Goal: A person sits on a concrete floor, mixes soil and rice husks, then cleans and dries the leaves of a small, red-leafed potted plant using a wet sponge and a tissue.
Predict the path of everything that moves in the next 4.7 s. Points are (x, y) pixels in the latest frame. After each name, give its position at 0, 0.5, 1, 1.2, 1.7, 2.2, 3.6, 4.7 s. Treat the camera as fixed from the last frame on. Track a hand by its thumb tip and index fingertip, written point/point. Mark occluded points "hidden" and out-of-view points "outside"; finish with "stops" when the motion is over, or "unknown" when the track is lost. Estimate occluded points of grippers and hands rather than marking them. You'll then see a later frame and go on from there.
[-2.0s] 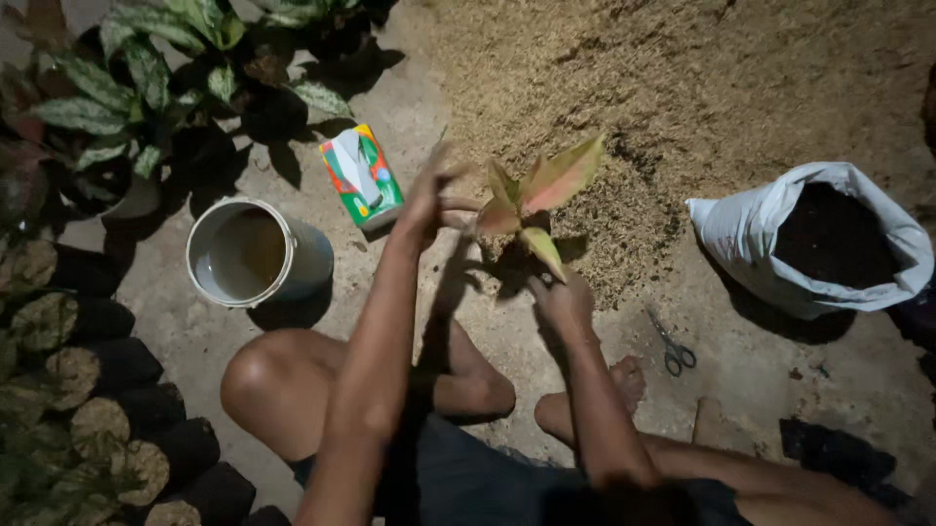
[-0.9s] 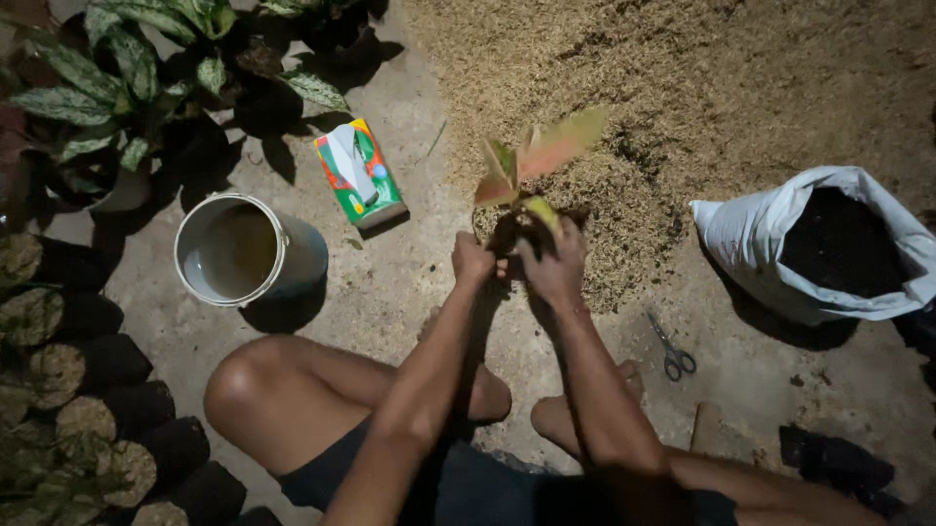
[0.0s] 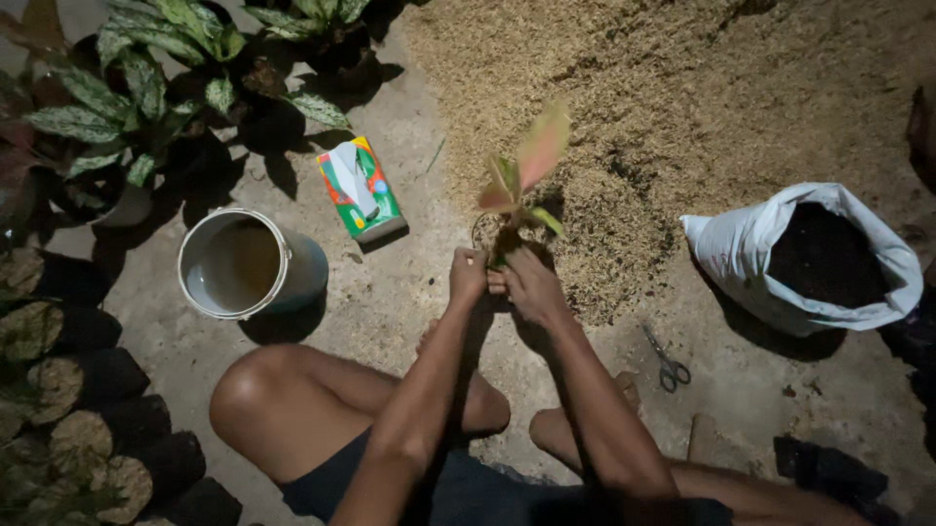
small red-leafed potted plant: (515, 215) (507, 251) (514, 240) (519, 229) (501, 241) (489, 251) (500, 237) (504, 244)
left hand: (496, 259)/(490, 261) (476, 269)/(469, 256) (530, 253)/(515, 200) (543, 252)/(522, 189) (534, 282)/(548, 256) (541, 301)/(541, 295) (518, 230)/(518, 199) (520, 198)/(507, 147)
right hand: (502, 273)/(502, 255) (532, 266)/(533, 257) (521, 265)/(517, 238) (535, 272)/(532, 230) (512, 279)/(506, 254) (512, 262)/(491, 255) (509, 303)/(506, 289) (522, 317)/(531, 314)

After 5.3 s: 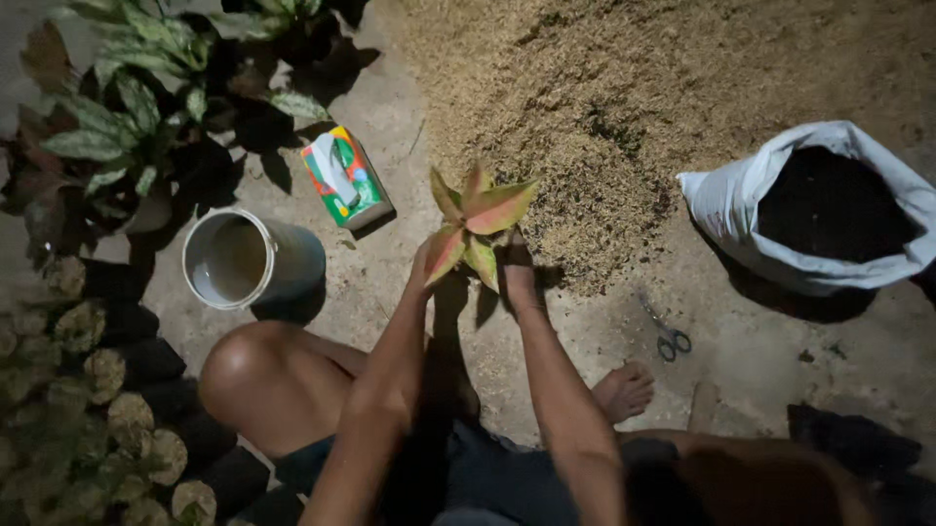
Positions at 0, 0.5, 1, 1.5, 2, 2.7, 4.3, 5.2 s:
small red-leafed potted plant: (471, 226) (447, 213) (463, 228) (457, 232) (440, 208) (438, 215) (451, 239) (435, 241)
left hand: (434, 225)/(458, 237) (422, 236)/(430, 236) (443, 239)/(447, 226) (446, 232)/(453, 228) (442, 221)/(439, 204) (443, 249)/(440, 257) (474, 260)/(461, 254) (592, 278)/(586, 226)
right hand: (489, 253)/(500, 255) (480, 247)/(487, 226) (486, 260)/(485, 264) (587, 283)/(580, 291) (562, 292)/(564, 285) (542, 288)/(545, 296) (501, 275)/(502, 259) (681, 323)/(683, 273)

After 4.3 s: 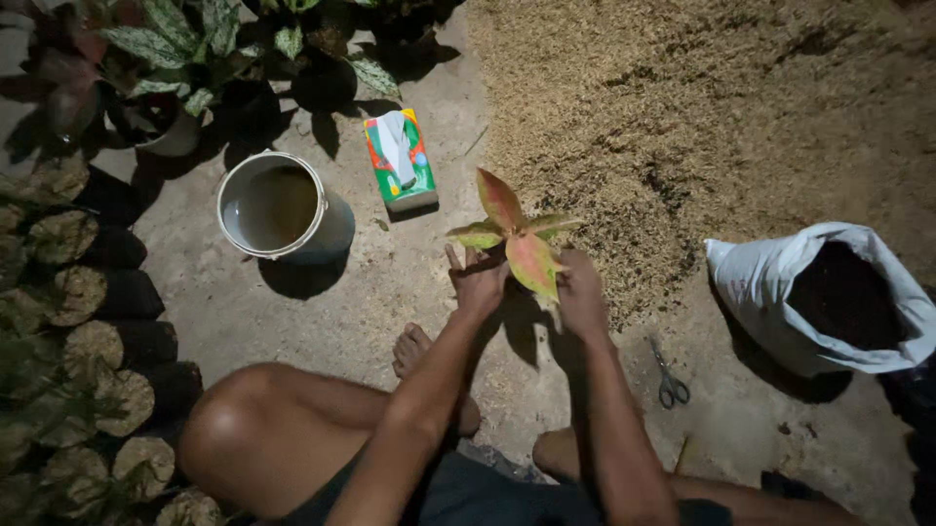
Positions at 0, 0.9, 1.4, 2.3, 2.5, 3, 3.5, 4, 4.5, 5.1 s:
yellow sponge cloth: hidden hidden hidden hidden (285, 192) (250, 190) (267, 191) (229, 169) (224, 183) (218, 201)
left hand: (518, 269)/(503, 260) (688, 302)/(683, 255) (668, 337)/(685, 280) (302, 220)/(314, 195) (309, 193)/(292, 196) (276, 195)/(260, 177) (274, 178)/(286, 204) (227, 146)/(254, 180) (224, 158)/(255, 183) (191, 187)/(206, 183)
right hand: (552, 287)/(555, 272) (729, 366)/(729, 322) (626, 299)/(654, 277) (534, 284)/(532, 265) (561, 274)/(562, 257) (604, 294)/(597, 280) (620, 301)/(613, 290) (615, 306)/(608, 296) (605, 306)/(598, 295) (333, 253)/(330, 265)

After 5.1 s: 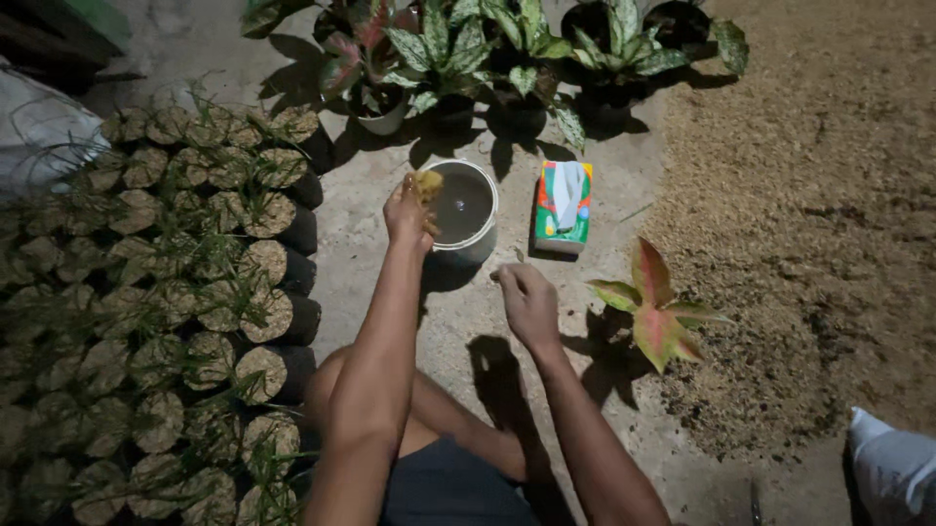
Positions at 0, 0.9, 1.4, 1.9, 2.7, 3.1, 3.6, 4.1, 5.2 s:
yellow sponge cloth: (424, 191) (433, 202) (446, 210) (451, 198) (419, 217) hidden hidden hidden (523, 311)
left hand: (412, 174)/(421, 174) (444, 203)/(432, 183) (440, 192)/(437, 178) (455, 213)/(449, 167) (419, 200)/(424, 188) (424, 194)/(428, 198) (425, 182)/(434, 189) (415, 157)/(436, 180) (515, 285)/(511, 260)
right hand: (508, 273)/(497, 281) (447, 228)/(451, 232) (452, 210)/(451, 200) (445, 195)/(465, 162) (446, 206)/(442, 206) (418, 174)/(428, 195) (418, 196)/(414, 180) (459, 178)/(459, 172) (496, 312)/(508, 281)

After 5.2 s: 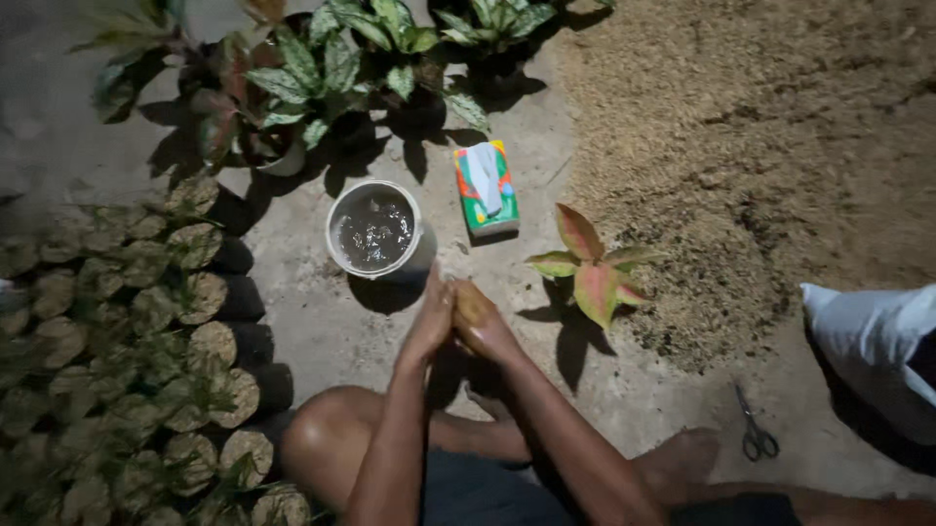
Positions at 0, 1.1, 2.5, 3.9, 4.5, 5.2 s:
yellow sponge cloth: (468, 310) (693, 268) (616, 331) (623, 294) (573, 329) (665, 382)
left hand: (450, 289)/(440, 264) (588, 307)/(587, 301) (580, 336)/(587, 301) (570, 336)/(580, 297) (543, 300)/(576, 293) (604, 321)/(589, 279)
right hand: (441, 320)/(445, 285) (703, 292)/(712, 262) (625, 344)/(610, 328) (627, 318)/(627, 302) (593, 354)/(575, 332) (670, 389)/(651, 367)

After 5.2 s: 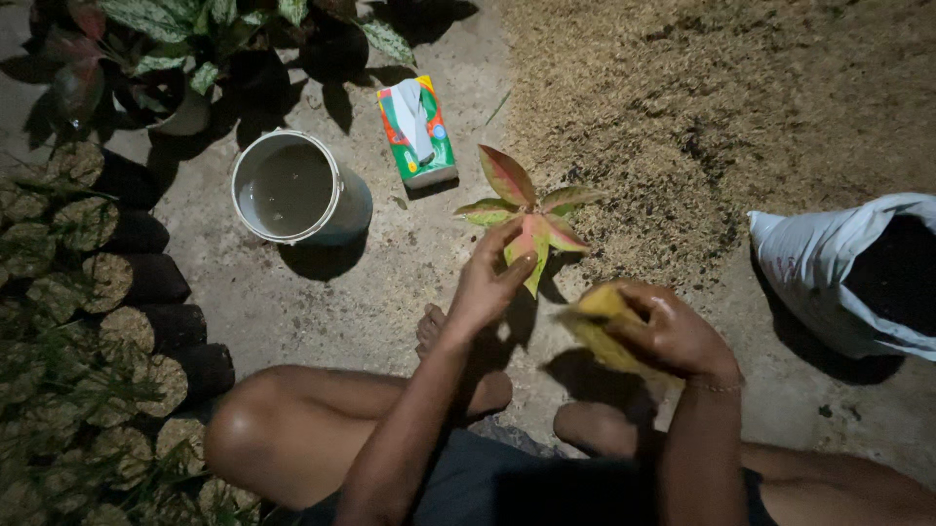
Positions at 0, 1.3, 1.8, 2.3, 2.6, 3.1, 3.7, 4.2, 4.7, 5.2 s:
small red-leafed potted plant: (528, 219) (523, 211) (532, 220) (531, 219) (531, 218) (527, 216) (525, 221) (551, 230) (547, 233) (550, 223)
yellow sponge cloth: (603, 324) (534, 232) (502, 243) (505, 292) (545, 329) (570, 344) (588, 341) (576, 304) (564, 276) (534, 247)
left hand: (537, 267)/(521, 223) (481, 218)/(491, 208) (425, 252)/(504, 214) (464, 239)/(500, 207) (494, 245)/(509, 216) (457, 238)/(454, 239) (517, 263)/(514, 271) (546, 274)/(524, 269) (502, 267)/(503, 254) (526, 279)/(526, 242)
right hand: (608, 331)/(589, 311) (534, 243)/(540, 216) (511, 276)/(508, 245) (504, 294)/(504, 265) (535, 331)/(538, 300) (556, 347)/(554, 322) (577, 331)/(584, 317) (573, 324)/(586, 301) (585, 308)/(573, 279) (550, 269)/(545, 244)

